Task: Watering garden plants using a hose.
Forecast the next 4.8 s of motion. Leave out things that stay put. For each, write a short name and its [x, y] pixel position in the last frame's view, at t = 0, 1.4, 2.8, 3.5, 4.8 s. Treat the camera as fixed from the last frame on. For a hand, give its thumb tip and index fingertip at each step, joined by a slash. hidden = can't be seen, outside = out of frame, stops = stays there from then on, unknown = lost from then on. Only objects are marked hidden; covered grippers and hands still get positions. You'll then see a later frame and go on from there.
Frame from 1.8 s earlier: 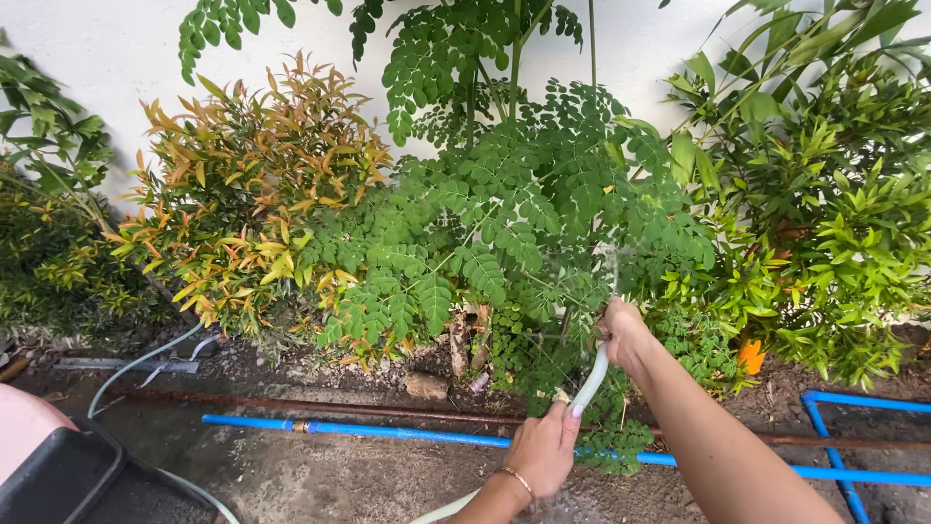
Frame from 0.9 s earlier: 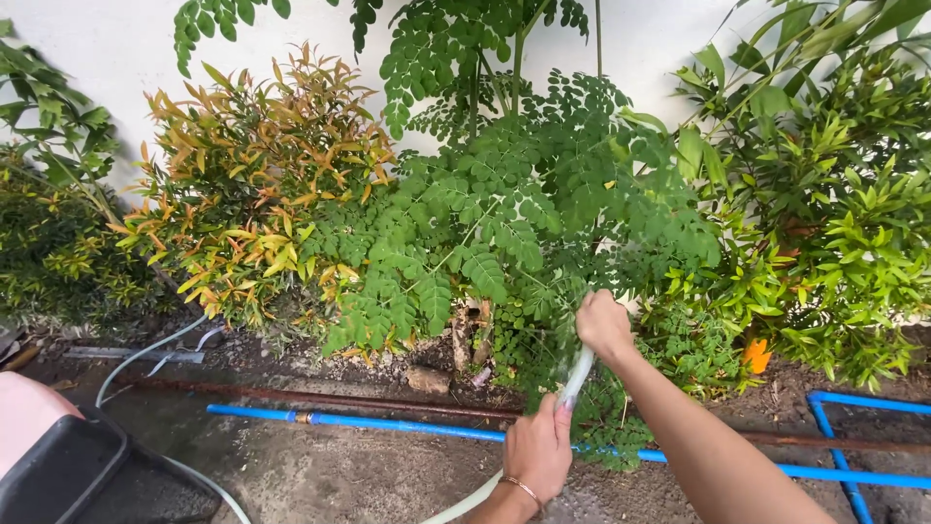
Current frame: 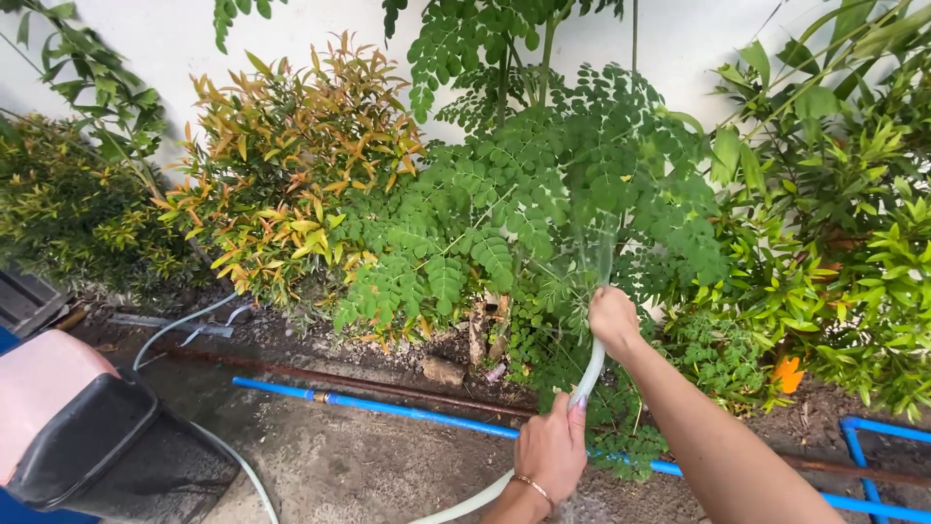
pale green garden hose: [589, 377] [484, 428] [527, 411] [552, 405] [518, 438]
left hand: [578, 403]/[570, 412] [476, 456]/[474, 449] [501, 430]/[500, 434] [532, 422]/[528, 426] [504, 453]/[504, 446]
right hand: [598, 292]/[595, 304] [509, 345]/[497, 344] [574, 327]/[559, 331] [580, 322]/[574, 335] [534, 365]/[535, 381]

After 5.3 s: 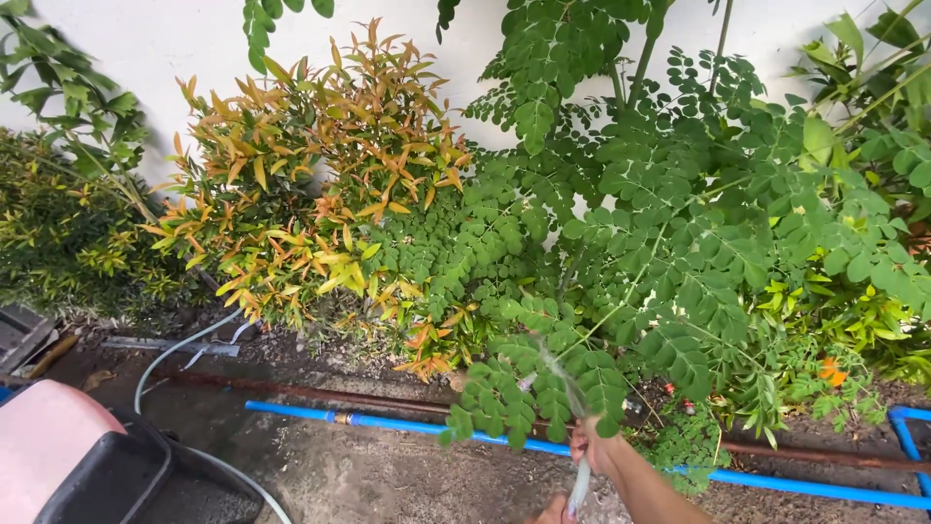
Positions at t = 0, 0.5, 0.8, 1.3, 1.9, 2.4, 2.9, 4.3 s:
pale green garden hose: [579, 488] [580, 480] [577, 447] [573, 434] [508, 461] [558, 425] [557, 439] [602, 477]
right hand: [583, 417]/[580, 424] [584, 411]/[588, 420] [574, 384]/[576, 400] [568, 369]/[572, 383] [572, 346]/[562, 355] [562, 347]/[549, 355] [554, 381]/[557, 386] [594, 384]/[592, 392]

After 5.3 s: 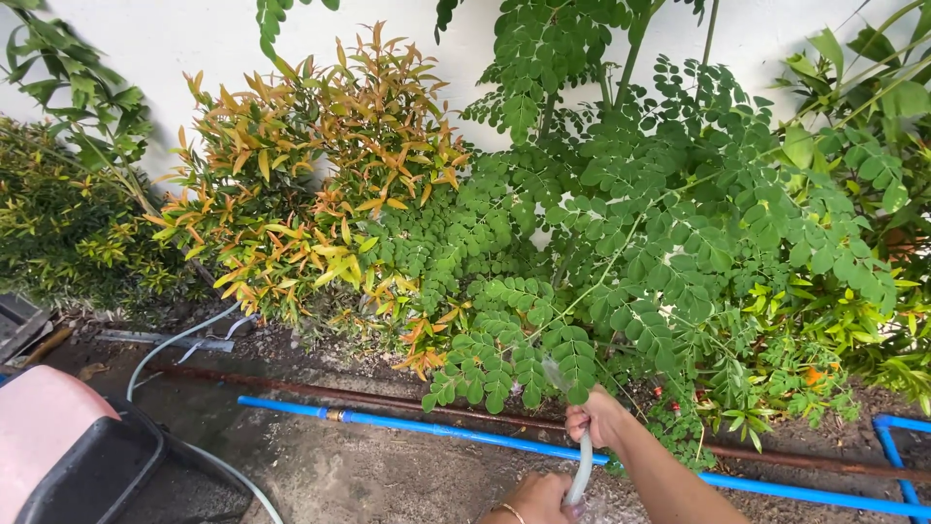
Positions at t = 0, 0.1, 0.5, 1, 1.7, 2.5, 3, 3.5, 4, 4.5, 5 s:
pale green garden hose: [583, 472] [584, 471] [581, 465] [559, 417] [543, 368] [517, 379] [501, 380] [508, 353] [492, 362] [518, 308] [539, 341]
left hand: [572, 514]/[571, 504] [575, 514]/[571, 505] [571, 509]/[571, 494] [550, 437]/[559, 419] [511, 377]/[523, 366] [496, 402]/[494, 396] [485, 400]/[491, 390] [498, 374]/[502, 379] [496, 298]/[512, 307] [505, 324]/[512, 291] [533, 358]/[538, 322]
right hand: [566, 396]/[577, 401] [566, 396]/[577, 402] [569, 392]/[579, 394] [589, 333]/[570, 338] [584, 311]/[570, 314] [571, 320]/[555, 329] [534, 332]/[563, 318] [517, 311]/[517, 296] [504, 297]/[484, 297] [535, 270]/[535, 257] [554, 277]/[541, 294]

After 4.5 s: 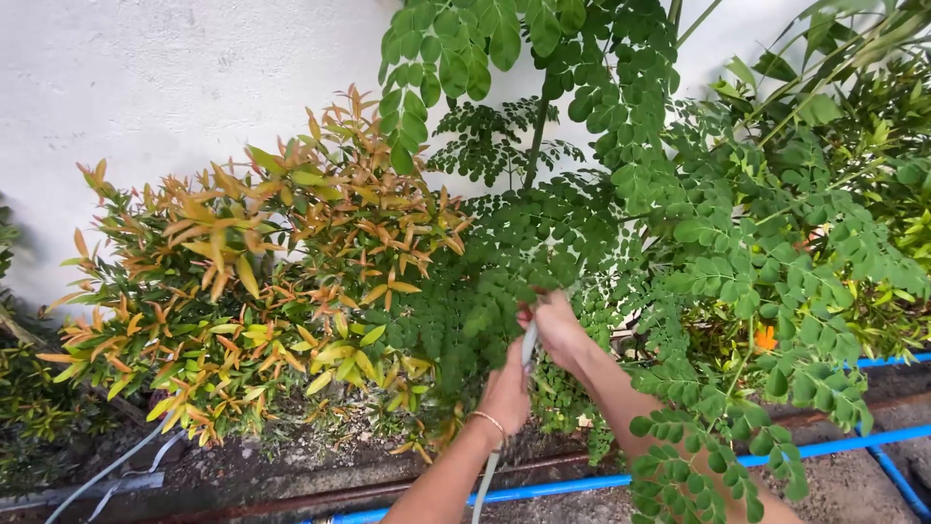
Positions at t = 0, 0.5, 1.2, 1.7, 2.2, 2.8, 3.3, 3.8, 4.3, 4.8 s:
pale green garden hose: [528, 346] [555, 375] [580, 444] [529, 460] [539, 450] [584, 455] [550, 461] [574, 451] [593, 477] [593, 506]
left hand: [524, 367]/[520, 331] [558, 395]/[548, 355] [549, 419]/[550, 420] [504, 363]/[508, 354] [499, 362]/[501, 353] [498, 383]/[489, 361] [528, 429]/[554, 453] [568, 461]/[577, 478] [585, 508]/[583, 501] outside
right hand: [533, 304]/[527, 290] [551, 306]/[544, 327] [595, 361]/[585, 375] [537, 376]/[525, 395] [546, 361]/[536, 379] [597, 372]/[588, 386] [555, 376]/[547, 393] [583, 371]/[573, 388] [611, 398]/[597, 414] [606, 421]/[594, 439]

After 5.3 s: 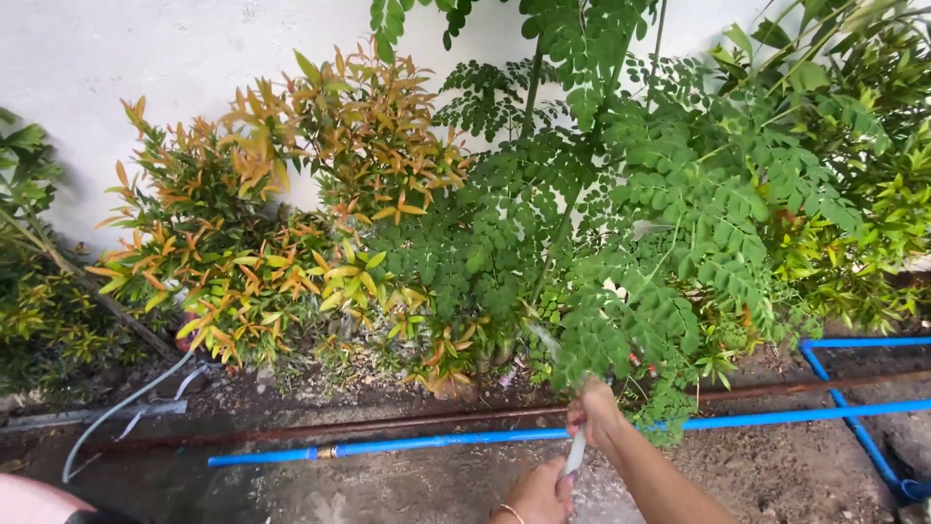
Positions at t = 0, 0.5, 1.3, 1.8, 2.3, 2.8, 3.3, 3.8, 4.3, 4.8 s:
pale green garden hose: [576, 451] [579, 451] [539, 396] [495, 435] [513, 440] [556, 445] [537, 443] [515, 428] [499, 412] [494, 410]
left hand: [566, 480]/[567, 481] [566, 503]/[543, 460] [522, 443]/[520, 396] [468, 487]/[475, 443] [480, 482]/[490, 455] [511, 483]/[529, 471] [492, 490]/[509, 469] [475, 479]/[487, 458] [464, 465]/[478, 443] [465, 453]/[474, 432]
right hand: [584, 377]/[579, 392] [591, 358]/[585, 375] [567, 307]/[556, 324] [515, 353]/[507, 367] [549, 363]/[540, 373] [606, 365]/[591, 383] [572, 373]/[564, 376] [546, 350]/[532, 363] [521, 328]/[516, 345] [524, 331]/[517, 340]

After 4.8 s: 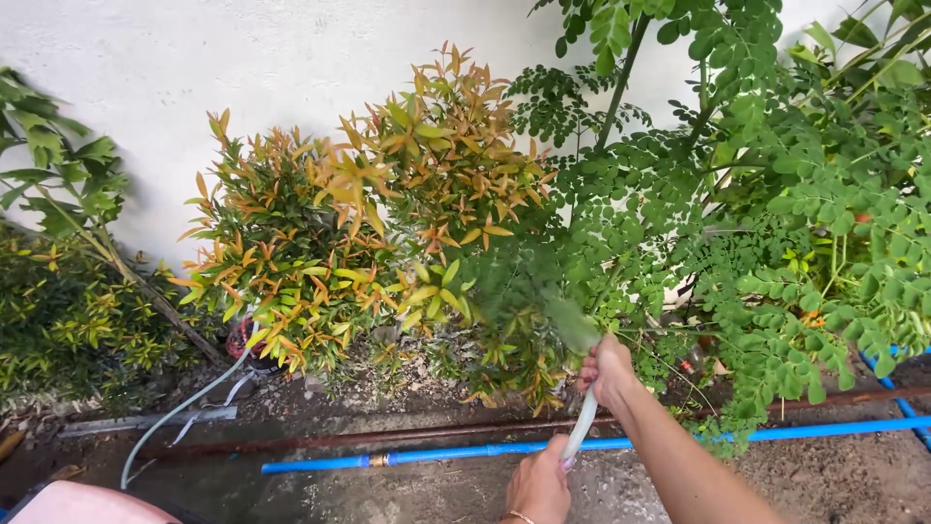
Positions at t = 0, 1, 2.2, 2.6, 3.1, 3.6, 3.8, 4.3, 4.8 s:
pale green garden hose: [582, 424] [612, 392] [621, 357] [622, 360] [640, 363] [646, 385] [637, 387] [595, 397] [576, 415]
left hand: [561, 469]/[568, 447] [585, 446]/[582, 427] [599, 409]/[600, 402] [602, 413]/[600, 404] [617, 415]/[608, 395] [623, 431]/[615, 425] [612, 438]/[607, 425] [579, 458]/[572, 449] [562, 473]/[554, 462]
right hand: [601, 342]/[596, 351] [647, 314]/[640, 324] [637, 281]/[633, 278] [641, 286]/[634, 283] [677, 292]/[671, 288] [680, 313]/[670, 317] [666, 320]/[656, 323] [604, 325]/[604, 327] [582, 343]/[582, 342]

